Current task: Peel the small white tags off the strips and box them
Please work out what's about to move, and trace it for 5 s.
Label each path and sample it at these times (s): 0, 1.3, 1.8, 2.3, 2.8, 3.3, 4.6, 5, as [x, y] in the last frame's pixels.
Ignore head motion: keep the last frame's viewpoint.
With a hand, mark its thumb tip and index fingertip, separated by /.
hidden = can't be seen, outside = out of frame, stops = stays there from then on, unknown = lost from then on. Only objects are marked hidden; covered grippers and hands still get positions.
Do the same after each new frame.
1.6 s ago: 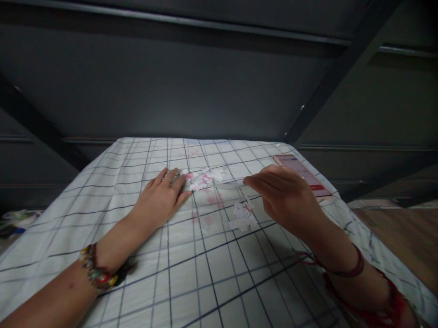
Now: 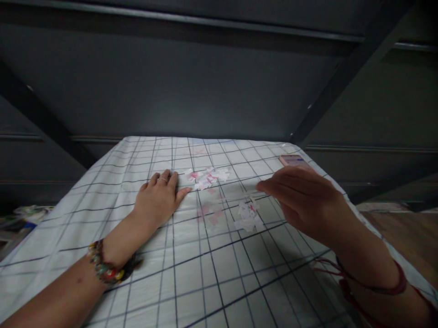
white feather: [245, 193] [250, 202] [255, 197] [256, 170] [256, 175] [254, 190] [243, 210] [251, 177]
left hand: [186, 189]/[175, 175] [185, 188]/[172, 176] [181, 185]/[169, 174] [179, 185]/[169, 174] [181, 184]/[169, 171] [181, 185]/[169, 173] [173, 184]/[168, 176] [173, 185]/[168, 175]
right hand: [279, 186]/[255, 192] [294, 194]/[266, 205] [295, 188]/[270, 194] [279, 169]/[260, 171] [291, 173]/[268, 175] [296, 180]/[272, 187] [283, 191]/[261, 204] [285, 174]/[264, 179]

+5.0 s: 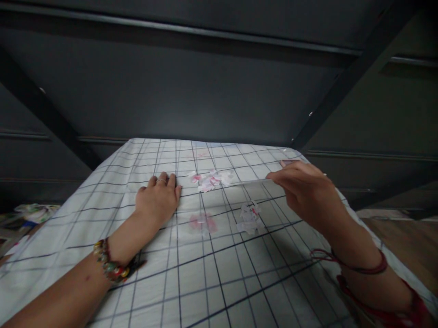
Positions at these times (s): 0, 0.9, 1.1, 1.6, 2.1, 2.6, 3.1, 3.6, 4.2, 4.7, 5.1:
white feather: [255, 180] [263, 178] [268, 186] [262, 187] [252, 188] [243, 202] [257, 178] [262, 185] [255, 190] [264, 174] [260, 174]
right hand: [287, 178]/[267, 182] [299, 176]/[276, 178] [302, 179]/[279, 183] [304, 181]/[278, 185] [286, 184]/[265, 190] [277, 191]/[258, 199] [284, 177]/[264, 180] [296, 178]/[274, 181] [293, 179]/[272, 187] [291, 173]/[272, 173] [284, 174]/[266, 173]

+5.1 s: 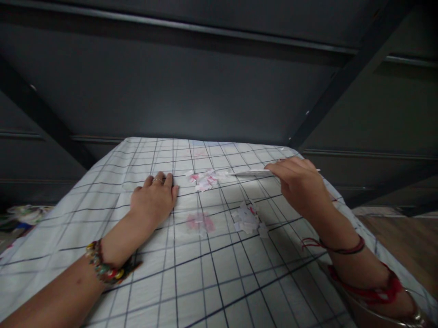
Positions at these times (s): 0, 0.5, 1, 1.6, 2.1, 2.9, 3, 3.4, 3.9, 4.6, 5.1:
white feather: [257, 173] [253, 183] [258, 192] [243, 199] [236, 200] [259, 170] [261, 170] [259, 178] [247, 185] [253, 194] [245, 187]
left hand: [175, 186]/[170, 176] [175, 186]/[170, 176] [176, 185]/[171, 175] [176, 185]/[170, 176] [175, 185]/[171, 177] [188, 186]/[183, 171] [193, 189]/[191, 174] [196, 199]/[203, 182] [188, 190]/[182, 169] stops
right hand: [281, 172]/[263, 172] [281, 179]/[261, 183] [293, 182]/[272, 188] [272, 188]/[255, 195] [267, 190]/[248, 197] [281, 171]/[263, 168] [283, 170]/[265, 167] [281, 174]/[265, 178] [277, 181]/[257, 184] [285, 186]/[265, 191] [277, 185]/[257, 189]

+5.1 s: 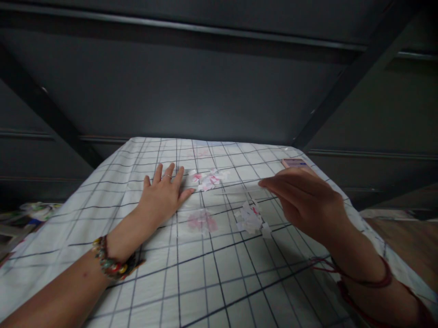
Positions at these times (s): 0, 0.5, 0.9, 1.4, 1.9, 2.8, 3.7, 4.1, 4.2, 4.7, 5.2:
white feather: [248, 187] [242, 186] [245, 185] [246, 191] [256, 192] [251, 187] [245, 188] [239, 188] [237, 189] [244, 188] [249, 190]
right hand: [280, 185]/[260, 189] [271, 185]/[251, 187] [277, 185]/[255, 188] [283, 186]/[261, 191] [290, 186]/[269, 194] [285, 181]/[263, 186] [275, 183]/[257, 188] [267, 186]/[248, 190] [269, 186]/[248, 191] [276, 183]/[257, 188] [282, 182]/[261, 189]

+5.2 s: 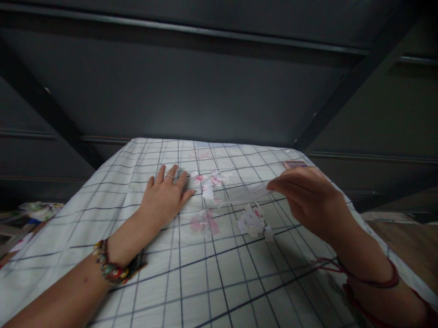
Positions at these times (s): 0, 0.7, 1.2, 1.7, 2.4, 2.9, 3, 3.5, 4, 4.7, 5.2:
white feather: [253, 193] [252, 194] [266, 190] [249, 185] [247, 191] [245, 190] [244, 194] [247, 191] [251, 191] [251, 189] [264, 192]
right hand: [287, 185]/[266, 192] [286, 187]/[266, 195] [296, 182]/[278, 190] [283, 182]/[261, 188] [279, 188]/[257, 194] [279, 186]/[258, 193] [276, 189]/[256, 196] [278, 188]/[257, 194] [282, 186]/[258, 193] [285, 184]/[265, 190] [303, 180]/[283, 189]

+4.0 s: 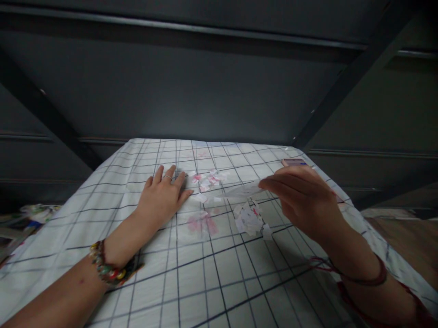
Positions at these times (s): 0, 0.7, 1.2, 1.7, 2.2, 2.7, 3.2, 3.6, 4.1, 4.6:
white feather: [246, 190] [247, 188] [261, 190] [246, 183] [234, 184] [237, 181] [253, 176] [249, 179] [244, 183] [246, 182]
right hand: [277, 184]/[253, 191] [280, 182]/[261, 189] [299, 178]/[279, 187] [273, 180]/[256, 183] [265, 182]/[244, 186] [269, 181]/[248, 183] [277, 174]/[258, 176] [280, 177]/[260, 181] [275, 181]/[253, 184] [277, 181]/[254, 185]

